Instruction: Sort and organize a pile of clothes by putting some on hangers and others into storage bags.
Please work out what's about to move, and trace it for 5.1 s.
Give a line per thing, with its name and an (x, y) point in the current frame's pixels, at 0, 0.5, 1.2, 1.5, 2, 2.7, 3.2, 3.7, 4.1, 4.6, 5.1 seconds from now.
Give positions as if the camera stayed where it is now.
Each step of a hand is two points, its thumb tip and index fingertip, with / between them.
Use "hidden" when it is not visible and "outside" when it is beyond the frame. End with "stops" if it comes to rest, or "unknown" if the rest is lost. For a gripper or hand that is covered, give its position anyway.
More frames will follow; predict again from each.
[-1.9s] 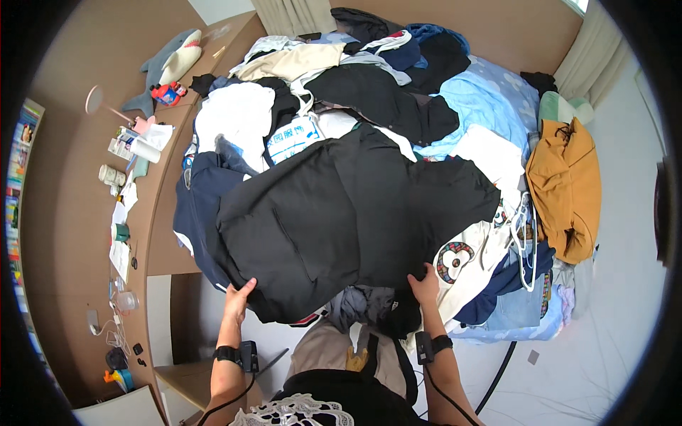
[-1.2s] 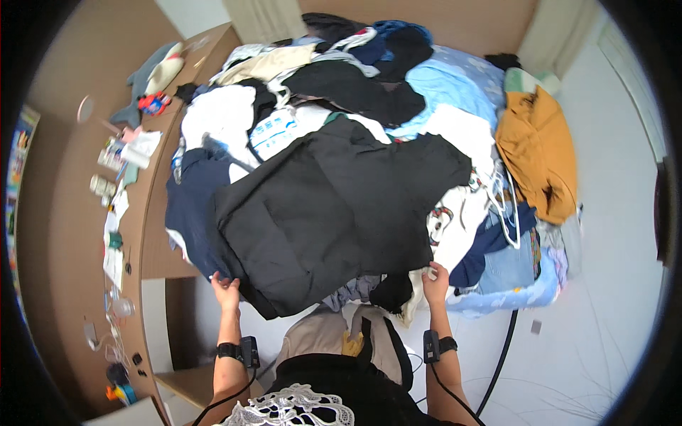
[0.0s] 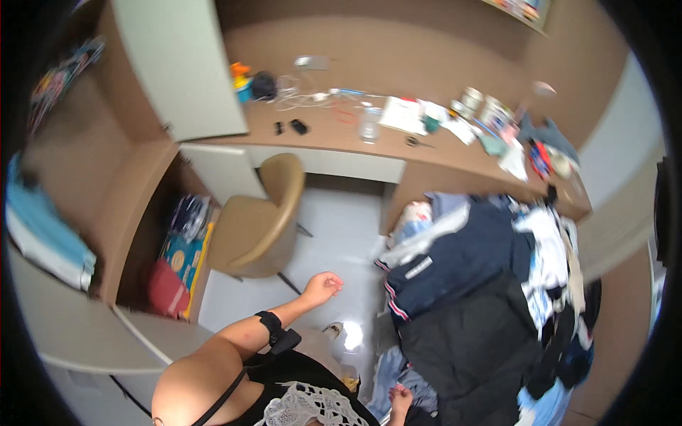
left hand: (337, 285)/(343, 282) (233, 363)/(231, 358) outside outside (120, 419)/(121, 417) (70, 334)/(71, 333) (56, 314)/(57, 314) (49, 312)/(51, 312) (45, 314)/(46, 314) (55, 352)/(56, 352) unknown
right hand: (395, 387)/(396, 386) (339, 315)/(337, 313) (229, 409)/(228, 406) (184, 422)/(185, 419) (129, 383)/(130, 381) (89, 314)/(91, 314) (66, 296)/(68, 297) (56, 287)/(58, 288) (51, 295)/(52, 295) (47, 325)/(49, 326) unknown

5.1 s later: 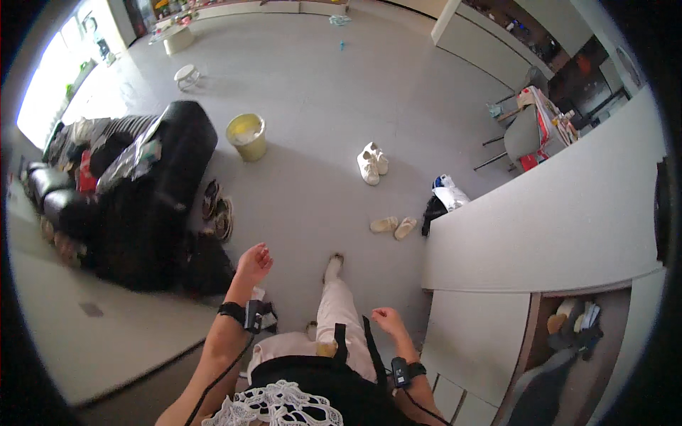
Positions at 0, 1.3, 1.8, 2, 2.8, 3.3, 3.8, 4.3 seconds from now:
left hand: (259, 245)/(260, 247) (362, 25)/(364, 28) (352, 39)/(353, 40) (390, 33)/(389, 33) (464, 47)/(462, 48) (518, 77)/(518, 79) (553, 103)/(556, 104) (559, 118)/(564, 121)
right hand: (373, 312)/(373, 311) (402, 78)/(402, 82) (437, 57)/(437, 60) (450, 62)/(450, 66) (504, 72)/(503, 75) (521, 93)/(520, 96) unknown

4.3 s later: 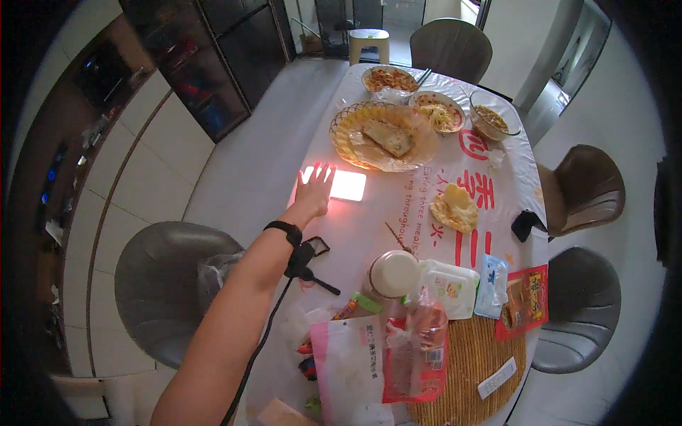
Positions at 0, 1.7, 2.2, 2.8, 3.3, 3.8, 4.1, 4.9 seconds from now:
smartphone with lit screen: (335, 183) outside hidden hidden hidden hidden hidden hidden
left hand: (320, 199)/(332, 167) outside unknown

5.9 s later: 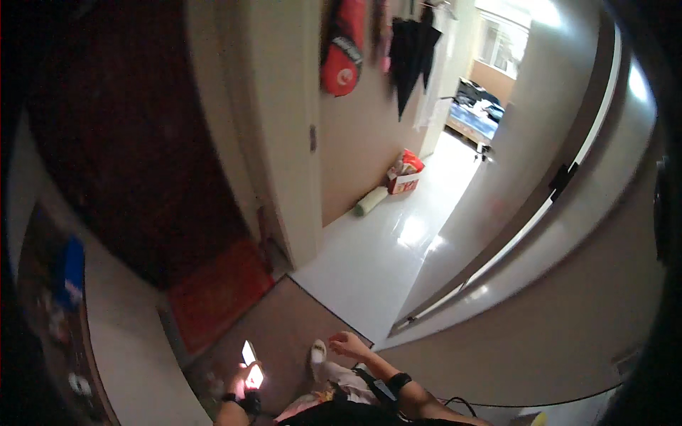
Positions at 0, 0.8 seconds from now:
smartphone with lit screen: (252, 366) (319, 226)
left hand: (259, 362)/(250, 366) (326, 227)/(317, 233)
right hand: (331, 340)/(330, 340) (383, 190)/(380, 194)

